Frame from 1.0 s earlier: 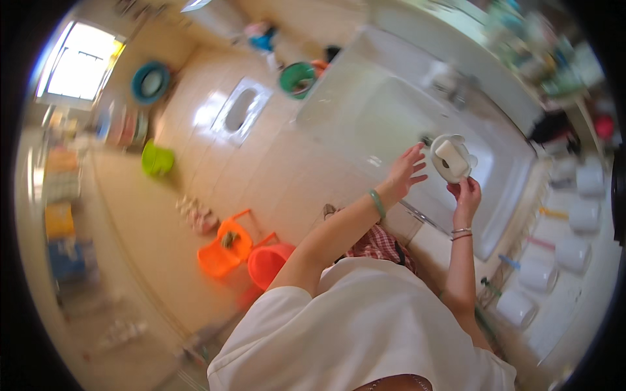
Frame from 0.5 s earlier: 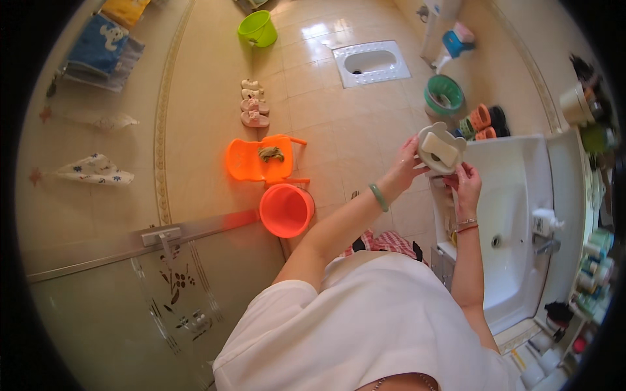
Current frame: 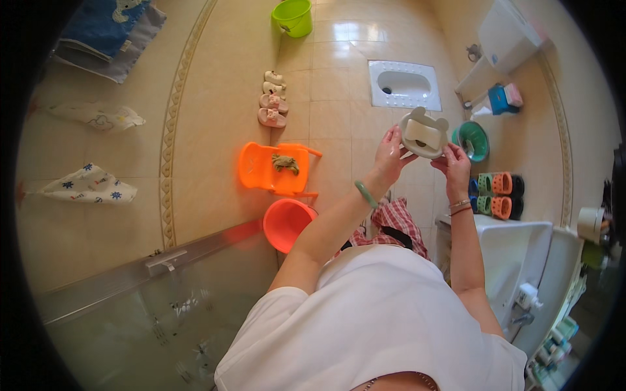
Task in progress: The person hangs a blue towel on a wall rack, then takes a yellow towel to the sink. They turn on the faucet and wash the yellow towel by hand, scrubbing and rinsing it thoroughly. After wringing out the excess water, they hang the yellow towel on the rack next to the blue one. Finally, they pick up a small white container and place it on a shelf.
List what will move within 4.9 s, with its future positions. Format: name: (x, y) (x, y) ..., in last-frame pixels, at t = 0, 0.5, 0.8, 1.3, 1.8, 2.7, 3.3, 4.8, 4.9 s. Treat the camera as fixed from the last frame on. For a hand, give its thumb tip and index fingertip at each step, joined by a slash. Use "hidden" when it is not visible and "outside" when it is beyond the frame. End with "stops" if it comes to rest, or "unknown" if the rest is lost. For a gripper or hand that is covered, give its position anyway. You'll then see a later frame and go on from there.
white bear-eared soap dish with soap: (424, 134) (384, 39) (355, 8) outside outside outside outside hidden hidden
left hand: (398, 128)/(404, 126) (360, 42)/(365, 41) (334, 13)/(339, 12) outside outside outside outside outside outside
right hand: (447, 145)/(444, 143) (406, 41)/(404, 44) (375, 7)/(375, 10) outside outside outside outside outside outside

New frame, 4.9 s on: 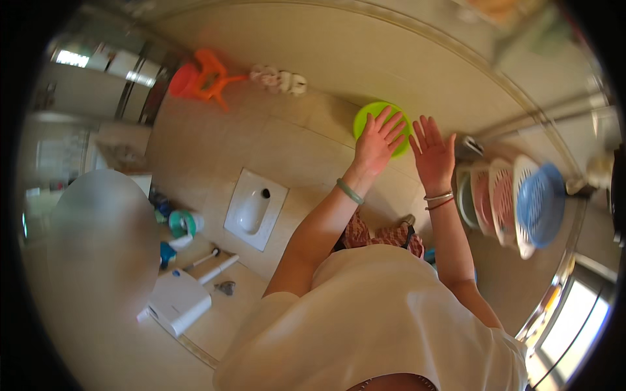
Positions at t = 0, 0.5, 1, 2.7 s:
crumpled olive-green rag: (208, 81) (208, 81) (208, 81) (176, 100)
left hand: (370, 115)/(391, 109) (235, 114)/(245, 103) (191, 130)/(195, 122) (163, 110)/(169, 108)
right hand: (455, 136)/(429, 120) (277, 69)/(262, 79) (206, 87)/(203, 98) (176, 90)/(178, 93)

